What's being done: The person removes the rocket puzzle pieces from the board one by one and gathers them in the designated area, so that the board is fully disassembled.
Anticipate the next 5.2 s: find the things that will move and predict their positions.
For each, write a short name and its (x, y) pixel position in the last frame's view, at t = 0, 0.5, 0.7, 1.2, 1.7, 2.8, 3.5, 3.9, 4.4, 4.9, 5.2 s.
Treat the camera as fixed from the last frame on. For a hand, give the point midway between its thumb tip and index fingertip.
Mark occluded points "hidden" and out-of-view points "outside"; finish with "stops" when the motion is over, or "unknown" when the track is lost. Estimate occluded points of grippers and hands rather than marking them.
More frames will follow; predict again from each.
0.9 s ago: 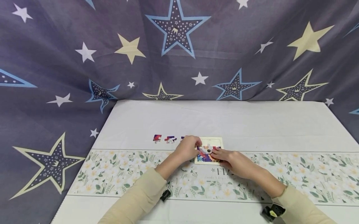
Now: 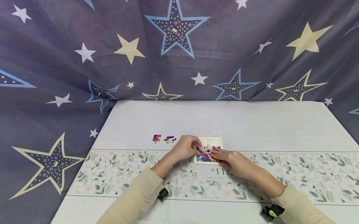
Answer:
white and purple puzzle piece: (201, 149) (201, 149) (201, 148) (199, 149) (192, 152) (159, 148) (154, 149) stops
left hand: (196, 150) (195, 146) (195, 146) (193, 146) (185, 148) (152, 145) (148, 145) (147, 145) (147, 145) (156, 141) (174, 140)

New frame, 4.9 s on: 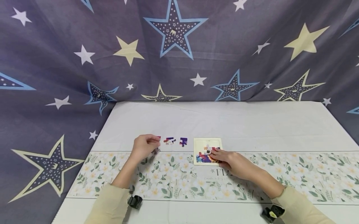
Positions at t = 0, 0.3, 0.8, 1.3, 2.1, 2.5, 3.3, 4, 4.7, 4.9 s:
white puzzle piece with dark porthole: (208, 151) (208, 151) (208, 151) (208, 151) (208, 150) (208, 150) (209, 150) (209, 150) (198, 148) (192, 149)
left hand: (156, 142) (174, 141) (198, 147) (203, 147) (204, 145) (204, 144) (205, 143) (204, 145) (193, 140) (188, 141)

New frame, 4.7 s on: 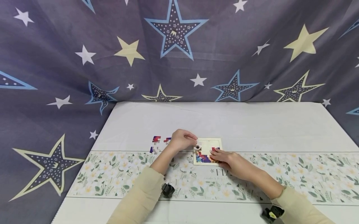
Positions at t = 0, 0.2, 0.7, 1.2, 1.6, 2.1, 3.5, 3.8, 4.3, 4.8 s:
white puzzle piece with dark porthole: (197, 148) (192, 149) (180, 152) (168, 153) stops
left hand: (193, 140) (188, 141) (175, 144) (164, 147) (164, 147) (164, 146) (164, 147) (163, 147) (167, 143) (186, 140)

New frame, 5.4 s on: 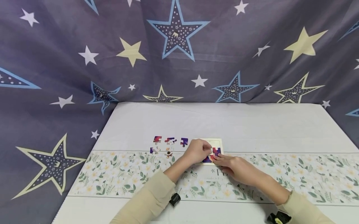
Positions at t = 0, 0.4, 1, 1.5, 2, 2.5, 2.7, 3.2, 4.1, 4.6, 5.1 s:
red and purple puzzle piece: (217, 151) (217, 151) (217, 150) (217, 150) (217, 150) (217, 150) (218, 149) (210, 143) (185, 153) (184, 153) hidden
left hand: (208, 149) (210, 149) (209, 147) (210, 148) (211, 147) (211, 147) (211, 146) (204, 140) (179, 149) (178, 148) (186, 148)

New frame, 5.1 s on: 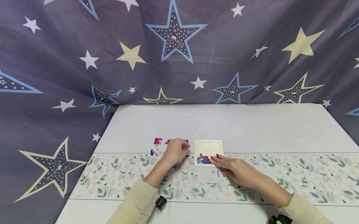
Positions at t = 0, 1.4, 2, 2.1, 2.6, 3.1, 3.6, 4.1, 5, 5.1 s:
blue and red corner puzzle piece: (201, 160) (202, 159) (204, 157) (203, 158) (189, 156) (170, 161) (154, 166) (154, 164) hidden hidden
left hand: (186, 149) (197, 156) (201, 154) (199, 154) (184, 153) (165, 157) (149, 162) (148, 159) (167, 153) (171, 153)

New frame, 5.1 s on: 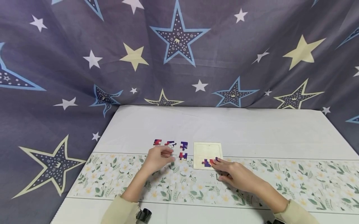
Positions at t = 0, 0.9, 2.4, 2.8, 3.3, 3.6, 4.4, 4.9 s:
purple and orange puzzle piece: (208, 163) (208, 163) (208, 163) (208, 163) (208, 162) (204, 160) (181, 165) (171, 167)
left hand: (171, 155) (200, 161) (202, 158) (203, 159) (202, 159) (197, 156) (174, 159) (165, 163)

